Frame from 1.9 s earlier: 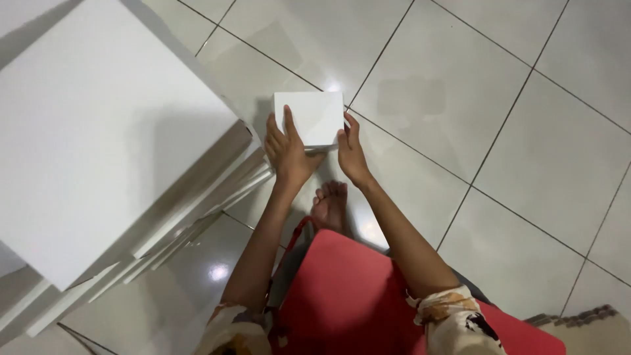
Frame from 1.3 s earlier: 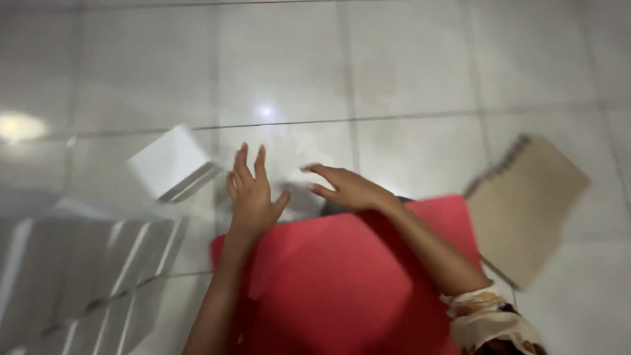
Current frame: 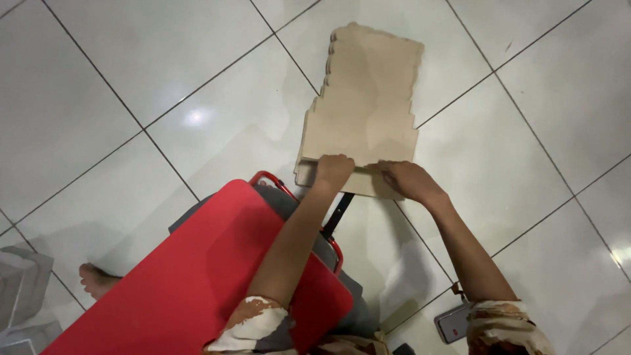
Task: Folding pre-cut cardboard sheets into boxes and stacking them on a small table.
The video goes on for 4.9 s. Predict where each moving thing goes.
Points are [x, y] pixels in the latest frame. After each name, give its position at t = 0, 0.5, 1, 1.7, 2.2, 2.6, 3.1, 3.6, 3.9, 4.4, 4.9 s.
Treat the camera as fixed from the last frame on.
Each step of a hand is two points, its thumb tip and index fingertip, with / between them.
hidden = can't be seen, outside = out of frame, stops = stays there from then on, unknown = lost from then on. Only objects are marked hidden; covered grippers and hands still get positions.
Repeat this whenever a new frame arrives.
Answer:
pre-cut cardboard box sheet, brown and white: [365, 104] [410, 24] [181, 319] [184, 297] [193, 303] [193, 351] [200, 341] [199, 341] [201, 343] [209, 342] outside
left hand: [338, 170]/[342, 176] [363, 33]/outside outside outside outside outside outside/[154, 342] outside/[126, 354] [176, 317]/[130, 301] [206, 325]/[177, 307] [147, 330]/[146, 321]
right hand: [383, 176]/[375, 170] [478, 74]/[449, 37] outside/[247, 351] [273, 296]/[272, 243] [304, 311]/[272, 319] [258, 292]/[252, 254] [239, 287]/[220, 263] [237, 276]/[211, 266] [211, 272]/[173, 265] [214, 310]/[196, 285] [213, 285]/[193, 268]

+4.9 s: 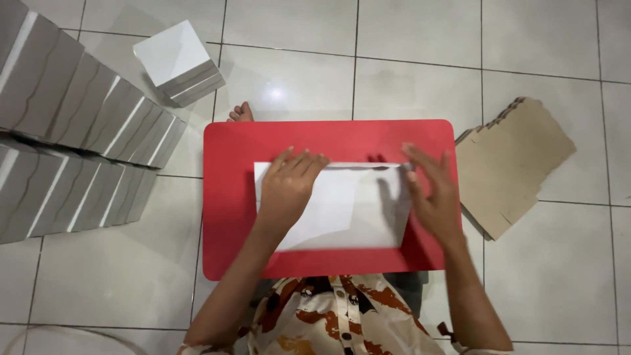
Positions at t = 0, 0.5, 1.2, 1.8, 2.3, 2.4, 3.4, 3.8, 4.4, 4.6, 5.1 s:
pre-cut cardboard box sheet, brown and white: [335, 205] [347, 193] [317, 188] [299, 178] [297, 178] [297, 178] [313, 172] [315, 167] [277, 172] [273, 167] [277, 161]
left hand: [320, 167]/[325, 160] [323, 169]/[320, 166] [360, 204]/[352, 205] [355, 196]/[353, 197] [350, 196]/[353, 192] [352, 197]/[356, 194] [300, 280]/[291, 238] [281, 242]/[289, 228] [327, 223]/[317, 198] [313, 218]/[302, 197] [332, 184]/[313, 176]
right hand: [408, 170]/[401, 149] [410, 179]/[413, 177] [385, 189]/[390, 194] [363, 201]/[369, 201] [360, 199]/[366, 200] [359, 198]/[365, 199] [379, 175]/[406, 147] [368, 195]/[409, 159] [323, 214]/[358, 180] [319, 220]/[353, 185] [356, 207]/[359, 212]

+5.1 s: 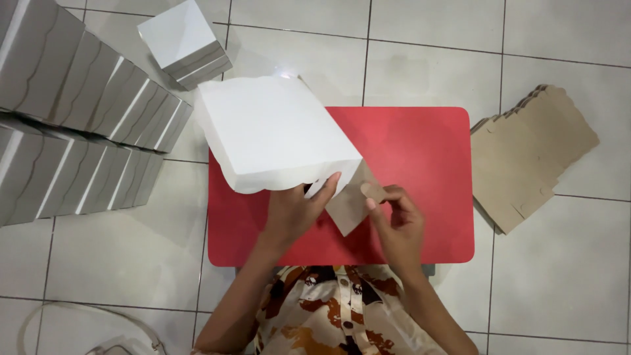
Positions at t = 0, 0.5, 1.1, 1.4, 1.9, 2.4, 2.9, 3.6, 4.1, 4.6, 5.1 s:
pre-cut cardboard box sheet, brown and white: [286, 148] [286, 154] [290, 167] [294, 157] [293, 162] [309, 165] [310, 170] [310, 164] [313, 164] [306, 164] [306, 160]
left hand: [342, 173]/[323, 164] [356, 178]/[340, 166] [346, 186]/[347, 173] [342, 185]/[350, 174] [348, 201]/[323, 175] [342, 208]/[338, 188] [351, 198]/[349, 179] [359, 183]/[350, 174] [354, 187]/[338, 161] [354, 178]/[342, 171] [345, 182]/[345, 164]
right hand: [366, 198]/[369, 202] [355, 196]/[366, 201] [364, 180]/[366, 190] [359, 182]/[372, 172] [343, 187]/[363, 151] [343, 193]/[364, 158] [351, 194]/[363, 177] [361, 182]/[361, 180] [361, 180]/[362, 177] [360, 172]/[363, 175] [346, 173]/[363, 182]

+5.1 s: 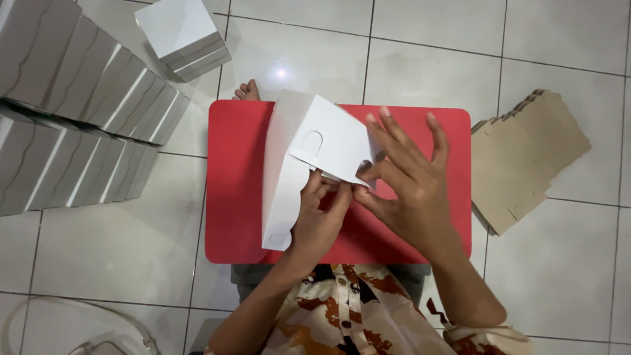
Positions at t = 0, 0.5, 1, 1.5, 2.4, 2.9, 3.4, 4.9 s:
pre-cut cardboard box sheet, brown and white: [311, 158] [316, 156] [326, 155] [316, 156] [325, 151] [322, 149] [320, 150] [311, 147]
left hand: [350, 181]/[350, 163] [344, 183]/[351, 169] [360, 186]/[361, 164] [322, 169]/[332, 147] [351, 202]/[350, 198] [352, 185]/[339, 186] [342, 199]/[337, 195] [345, 187]/[347, 181]
right hand: [352, 172]/[370, 181] [358, 175]/[373, 189] [363, 182]/[363, 187] [354, 232]/[415, 148] [407, 194]/[416, 161] [393, 190]/[396, 168] [385, 185]/[394, 166] [352, 186]/[354, 187]

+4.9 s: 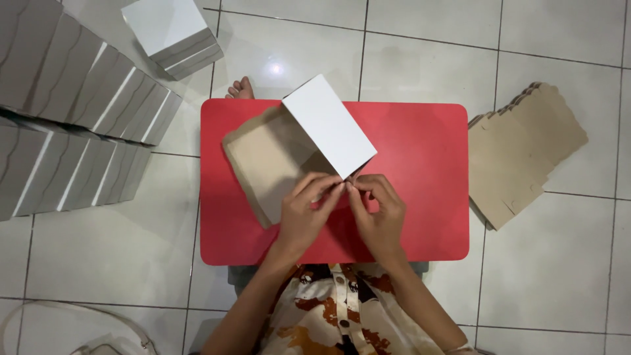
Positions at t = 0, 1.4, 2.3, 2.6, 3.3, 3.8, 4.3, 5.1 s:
pre-cut cardboard box sheet, brown and white: [306, 146] [301, 146] [288, 154] [287, 154] [289, 153] [292, 155] [290, 160] [310, 147]
left hand: [342, 187]/[343, 180] [327, 176]/[324, 177] [320, 186]/[316, 172] [320, 187]/[315, 172] [327, 186]/[320, 177] [313, 197]/[323, 181] [290, 235]/[283, 234] [328, 211]/[347, 187]
right hand: [349, 185]/[350, 186] [363, 178]/[366, 177] [335, 184]/[339, 184] [334, 184]/[337, 185] [333, 183]/[337, 184] [326, 185]/[336, 182] [308, 230]/[307, 220] [356, 197]/[354, 194]

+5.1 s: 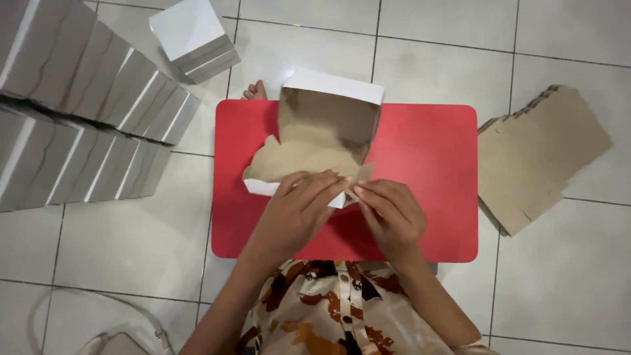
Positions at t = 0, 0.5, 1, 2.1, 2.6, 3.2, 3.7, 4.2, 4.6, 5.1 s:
pre-cut cardboard box sheet, brown and white: [315, 143] [312, 142] [313, 143] [350, 163] [344, 171] [341, 169] [340, 166] [336, 180] [354, 184] [354, 164]
left hand: [333, 205]/[350, 181] [337, 202]/[354, 177] [341, 201]/[357, 167] [314, 210]/[328, 185] [331, 248]/[330, 182] [328, 199]/[328, 140] [321, 186]/[319, 126] [339, 192]/[327, 126] [343, 194]/[327, 122] [347, 145]/[340, 121]
right hand: [359, 192]/[357, 188] [362, 181]/[361, 178] [356, 193]/[358, 177] [344, 227]/[389, 142] [345, 233]/[369, 160] [337, 229]/[355, 165] [336, 225]/[349, 160] [322, 242]/[350, 186] [388, 231]/[429, 157] [336, 223]/[357, 177]

